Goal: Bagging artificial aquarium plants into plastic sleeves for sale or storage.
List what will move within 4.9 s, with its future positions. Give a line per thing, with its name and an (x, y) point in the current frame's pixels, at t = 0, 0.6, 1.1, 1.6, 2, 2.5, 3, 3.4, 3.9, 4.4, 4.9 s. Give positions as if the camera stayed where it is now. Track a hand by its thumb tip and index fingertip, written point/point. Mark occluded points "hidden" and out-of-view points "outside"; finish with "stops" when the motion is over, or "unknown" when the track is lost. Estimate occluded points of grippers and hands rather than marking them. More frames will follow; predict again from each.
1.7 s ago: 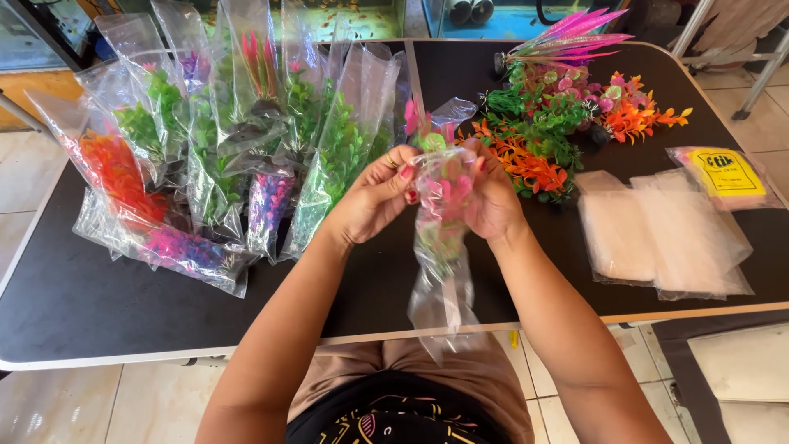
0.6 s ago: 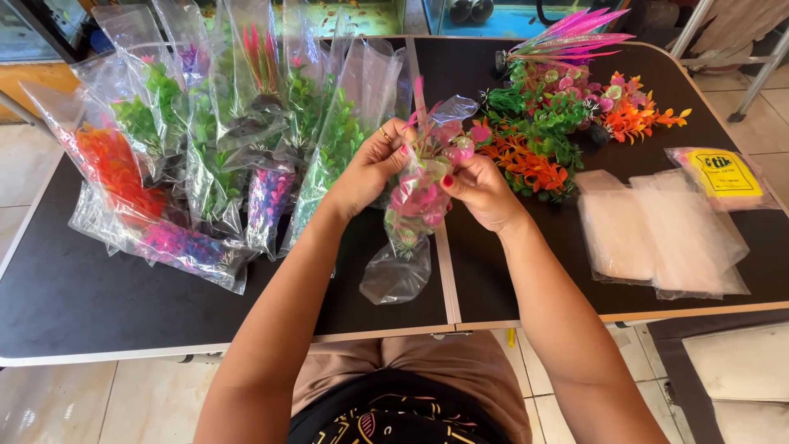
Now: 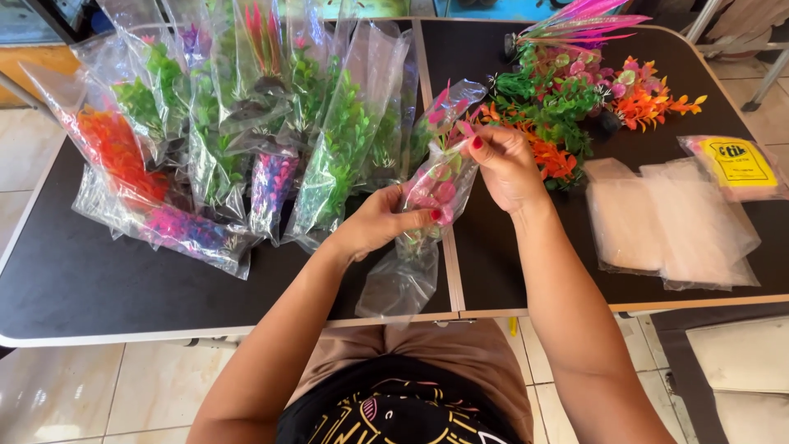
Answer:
pink and green artificial plant: (434, 176) (433, 183) (420, 218) (410, 239) (410, 243) (411, 234) (402, 252) (406, 214) (413, 210) (425, 225) (440, 219)
clear plastic sleeve: (415, 231) (407, 239) (393, 271) (388, 276) (392, 275) (393, 271) (390, 276) (408, 245) (413, 240) (420, 253) (436, 244)
left hand: (448, 214)/(442, 201) (421, 249)/(409, 231) (426, 275)/(418, 234) (437, 224)/(428, 211) (454, 210)/(436, 201) (455, 195)/(436, 186) (468, 192)/(434, 166) (413, 134)/(378, 122) (411, 134)/(380, 124) (437, 177)/(431, 152) (441, 155)/(440, 153)
right hand: (468, 136)/(464, 149) (482, 139)/(477, 147) (449, 211)/(438, 159) (432, 215)/(438, 187) (428, 212)/(433, 188) (440, 197)/(448, 185) (439, 213)/(432, 200) (432, 179)/(436, 168) (439, 153)/(444, 154) (460, 143)/(461, 148) (475, 132)/(477, 137)

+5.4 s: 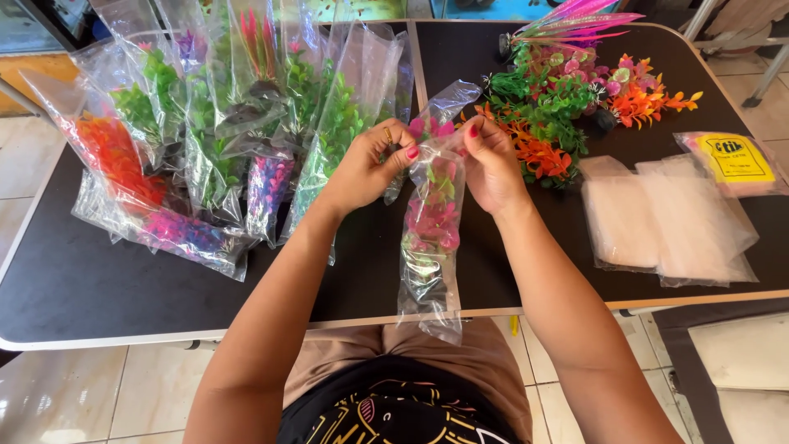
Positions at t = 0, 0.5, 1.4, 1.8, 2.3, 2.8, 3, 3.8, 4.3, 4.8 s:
pink and green artificial plant: (433, 207) (424, 213) (429, 196) (429, 200) (407, 184) (407, 179) (411, 181) (482, 119) (471, 134) (447, 194)
clear plastic sleeve: (430, 241) (418, 240) (433, 206) (432, 209) (410, 194) (407, 179) (411, 174) (494, 109) (483, 117) (449, 190)
left hand: (418, 151)/(414, 159) (422, 144)/(420, 156) (382, 118)/(378, 106) (393, 131)/(371, 131) (391, 62)/(384, 92) (400, 39)/(386, 77) (400, 34)/(388, 73) (426, 119)/(404, 89) (441, 224)/(413, 223) (418, 265)/(408, 258)
right hand: (468, 125)/(465, 137) (470, 133)/(466, 144) (433, 189)/(402, 145) (419, 193)/(402, 154) (416, 207)/(401, 193) (419, 195)/(404, 186) (427, 187)/(394, 163) (457, 150)/(453, 137) (466, 137)/(458, 122) (517, 103)/(492, 95)

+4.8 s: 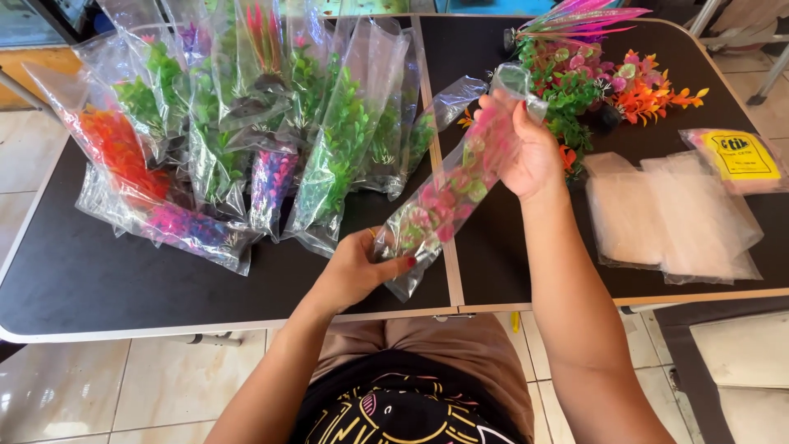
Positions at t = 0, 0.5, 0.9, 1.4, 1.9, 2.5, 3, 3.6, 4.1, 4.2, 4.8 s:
pink and green artificial plant: (451, 191) (436, 206) (431, 198) (401, 208) (379, 212) (181, 22) (199, 27) (184, 25) stops
clear plastic sleeve: (454, 187) (439, 198) (437, 191) (410, 200) (392, 202) (176, 17) (196, 14) (180, 14) stops
left hand: (422, 263)/(412, 255) (400, 284)/(382, 283) (386, 264)/(381, 254) (349, 268)/(341, 260) (321, 273)/(316, 258) (166, 92)/(168, 97) (213, 96)/(183, 102) (219, 91)/(153, 61) (223, 85)/(155, 60) (219, 82)/(153, 60) (251, 106)/(218, 62)
right hand: (522, 100)/(497, 92) (511, 106)/(492, 94) (521, 106)/(506, 92) (512, 109)/(500, 114) (503, 108)/(503, 105) (465, 145)/(462, 142) (445, 175)/(441, 172) (454, 186)/(456, 193) (653, 207)/(663, 199) (670, 230)/(706, 218) (715, 226)/(712, 235)

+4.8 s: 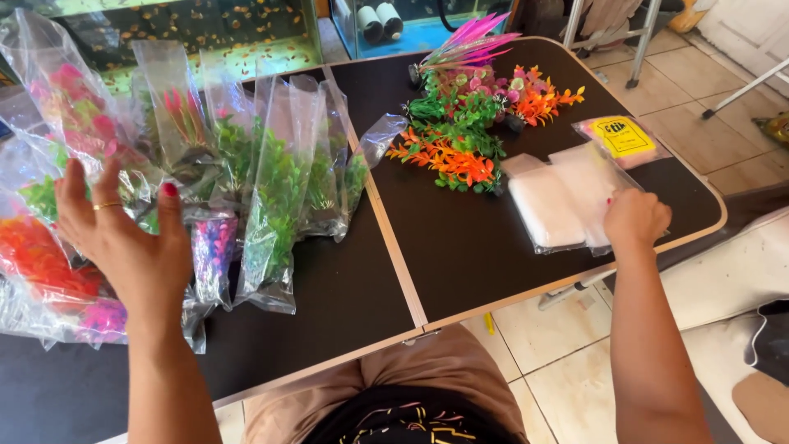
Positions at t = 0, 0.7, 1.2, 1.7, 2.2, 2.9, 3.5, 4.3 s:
clear plastic sleeve: (600, 191) (627, 56) (374, 183) (371, 251) (369, 257) (353, 222) (364, 191) (358, 208)
left hand: (163, 190)/(118, 157) (363, 223)/(361, 200) (355, 160)/(343, 134) (374, 211)/(356, 223) (333, 184)/(326, 207) (365, 203)/(348, 209) (364, 208)/(354, 207) (345, 192)/(343, 197)
right hand: (616, 201)/(617, 209) (629, 103)/(627, 122) (372, 157)/(373, 168) (362, 184)/(363, 189) (356, 229)/(343, 209) (362, 192)/(354, 171) (366, 190)/(355, 177) (354, 211)/(344, 176)

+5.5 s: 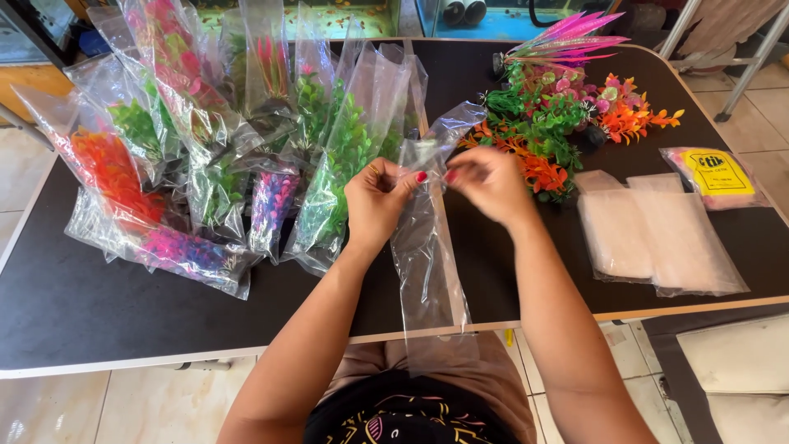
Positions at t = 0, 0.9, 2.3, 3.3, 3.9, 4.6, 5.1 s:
clear plastic sleeve: (432, 259) (434, 255) (401, 276) (398, 283) (394, 290) (400, 302) (435, 300)
orange artificial plant: (533, 164) (611, 89) (545, 121) (521, 145) (496, 136) (458, 145) (453, 146)
green leafy artificial plant: (547, 123) (561, 134) (544, 147) stops
left hand: (424, 174)/(410, 180) (425, 171)/(413, 181) (446, 193)/(421, 184) (442, 194)/(422, 182) (447, 201)/(431, 181) (446, 193)/(439, 165) (426, 178)/(421, 187)
right hand: (442, 174)/(447, 165) (616, 125)/(634, 114) (504, 137)/(505, 135) (457, 157)/(473, 140) (445, 170)/(458, 161) (436, 181)/(443, 178) (447, 181)/(443, 169)

